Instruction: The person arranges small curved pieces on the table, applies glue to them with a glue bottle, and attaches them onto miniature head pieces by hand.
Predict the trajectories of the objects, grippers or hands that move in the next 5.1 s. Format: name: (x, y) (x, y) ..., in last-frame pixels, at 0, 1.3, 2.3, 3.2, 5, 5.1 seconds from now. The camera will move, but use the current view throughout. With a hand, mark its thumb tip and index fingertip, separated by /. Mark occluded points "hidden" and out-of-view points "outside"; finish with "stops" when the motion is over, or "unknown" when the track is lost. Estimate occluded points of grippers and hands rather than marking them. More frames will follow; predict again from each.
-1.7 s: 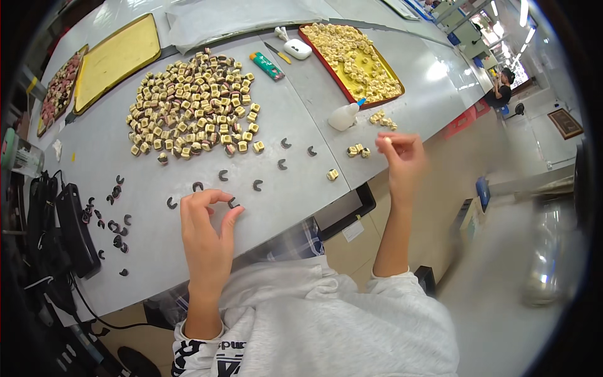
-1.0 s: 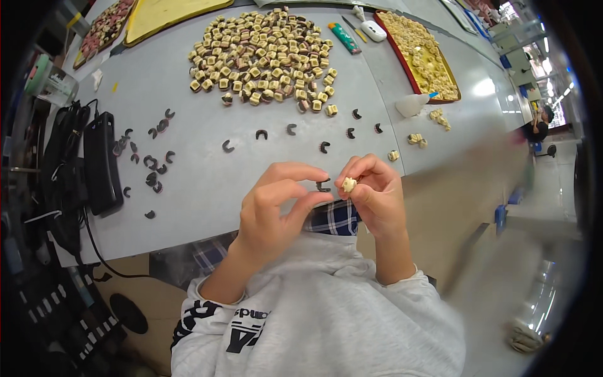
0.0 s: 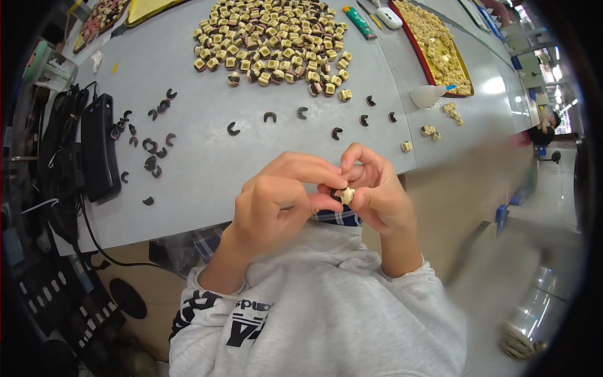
dark curved hair piece: (233, 129) (233, 129) hidden (234, 131) (327, 200) (331, 199)
cream miniature head: (347, 195) (352, 196) hidden hidden (436, 122) (436, 122)
left hand: (341, 205)/(292, 209) (351, 210)/(302, 187) (285, 155)/(264, 116) (240, 140)/(229, 128) (338, 207)/(291, 207) (342, 206)/(296, 208)
right hand: (353, 199)/(344, 165) (357, 197)/(350, 167) (402, 163)/(414, 150) (452, 118)/(457, 116) (343, 198)/(347, 164) (345, 199)/(351, 164)

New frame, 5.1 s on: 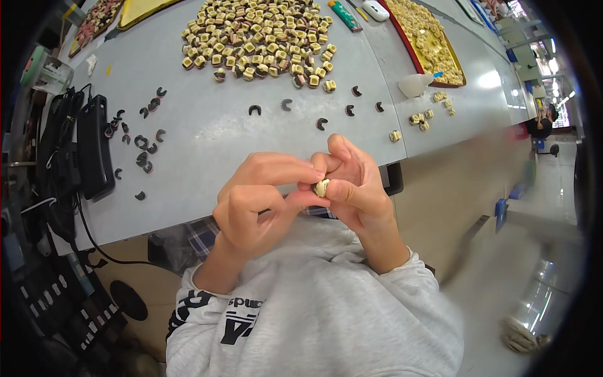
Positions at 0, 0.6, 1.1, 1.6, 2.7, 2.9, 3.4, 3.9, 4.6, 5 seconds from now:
dark curved hair piece: (254, 110) (254, 110) (270, 120) (266, 124) (322, 178) (326, 178) hidden hidden hidden hidden
cream miniature head: (322, 188) (438, 136) (431, 115) stops
cream miniature head: hidden hidden hidden (433, 97) (340, 174) (336, 180) (334, 187) (413, 138) (425, 127) (425, 127)
cream miniature head: hidden hidden hidden hidden hidden hidden hidden hidden (444, 107) (398, 136)
left hand: (327, 196)/(277, 198) (248, 117)/(248, 103) (248, 139)/(254, 107) (254, 136)/(255, 114) (323, 192)/(300, 171) (326, 193)/(301, 171) (332, 192)/(314, 176) (323, 150)/(325, 123) (312, 139)/(317, 118) (326, 139)/(322, 114)
right hand: (328, 188)/(336, 155) (440, 137)/(449, 141) (435, 119)/(442, 115) (437, 100)/(439, 94) (339, 180)/(339, 159) (336, 186)/(337, 165) (348, 182)/(345, 167) (413, 142)/(430, 135) (445, 114)/(451, 114) (407, 141)/(414, 135)

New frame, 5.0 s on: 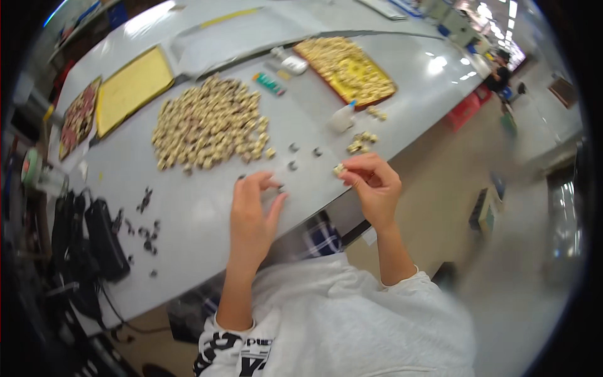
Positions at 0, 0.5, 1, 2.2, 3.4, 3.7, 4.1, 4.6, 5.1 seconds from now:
dark curved hair piece: (281, 188) (281, 196) (288, 205) hidden hidden hidden hidden hidden hidden
dark curved hair piece: (292, 166) (292, 166) (292, 166) (292, 166) (307, 209) (308, 214) (311, 212) hidden hidden
cream miniature head: (339, 170) (292, 192) (296, 204) (367, 124) stops
cream miniature head: hidden hidden hidden (377, 114) (315, 209) (314, 211) (317, 210) (361, 151) (360, 151)
left hand: (280, 196)/(268, 178) (283, 200)/(262, 186) (288, 209)/(269, 207) (290, 176)/(286, 162) (310, 219)/(287, 200) (309, 220)/(287, 202) (304, 219)/(284, 198) (239, 188)/(231, 174) (245, 191)/(233, 177)
right hand: (348, 170)/(350, 163) (300, 198)/(297, 190) (301, 199)/(293, 190) (386, 121)/(384, 113) (320, 212)/(316, 200) (317, 216)/(322, 200) (322, 210)/(326, 184) (362, 159)/(365, 148) (374, 114)/(378, 106)

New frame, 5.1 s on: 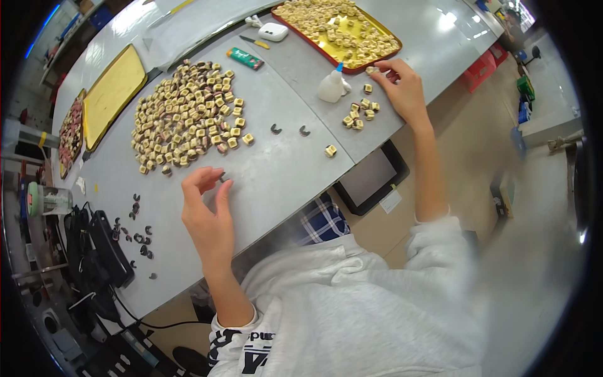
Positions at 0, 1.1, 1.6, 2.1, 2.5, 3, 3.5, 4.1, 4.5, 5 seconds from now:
dark curved hair piece: (222, 177) (279, 198) (289, 209) hidden hidden hidden hidden hidden hidden hidden
dark curved hair piece: (275, 129) (275, 129) (275, 129) (275, 129) (275, 129) (269, 124) (272, 152) (202, 219) (196, 227) (224, 228)
cream miniature head: (375, 70) (294, 191) (298, 208) (314, 213) (388, 95) (368, 92) hidden hidden hidden hidden
cream miniature head: (369, 70) (369, 70) (369, 70) (369, 70) (369, 70) (364, 67) (323, 100) (224, 192) (209, 215) (219, 234)
left hand: (227, 183)/(210, 171) (286, 202)/(259, 204) (300, 216)/(268, 212) (314, 217)/(294, 203) (277, 142)/(266, 119) (272, 134)/(264, 119) (276, 161)/(260, 148) (217, 220)/(175, 229) (211, 228)/(171, 238) (229, 232)/(186, 241)
right hand: (376, 74)/(380, 64) (299, 191)/(292, 179) (303, 210)/(300, 197) (320, 214)/(321, 182) (388, 99)/(392, 89) (361, 68)/(373, 64) (388, 93)/(382, 87) (230, 188)/(227, 171) (215, 210)/(212, 196) (230, 224)/(223, 187)

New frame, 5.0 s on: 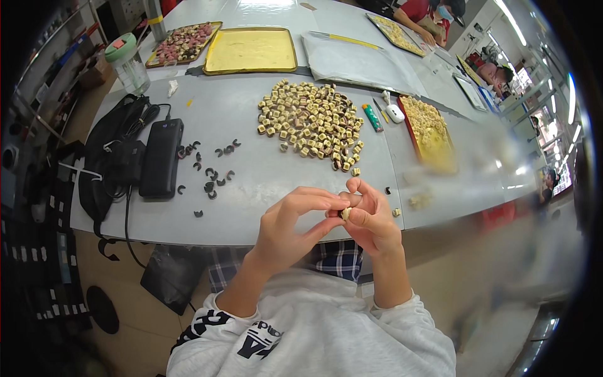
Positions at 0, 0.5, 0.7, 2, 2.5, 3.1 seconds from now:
cream miniature head: (347, 214) (424, 211) (450, 208) hidden hidden hidden
left hand: (340, 219)/(327, 203) (382, 224)/(389, 216) (406, 299)/(444, 296) (461, 270)/(508, 281) (449, 342)/(495, 311) (415, 348)/(449, 324)
right hand: (354, 213)/(352, 189) (426, 215)/(430, 200) (451, 211)/(453, 204) (443, 191)/(450, 189) (437, 187)/(441, 182) (446, 168)/(446, 164)

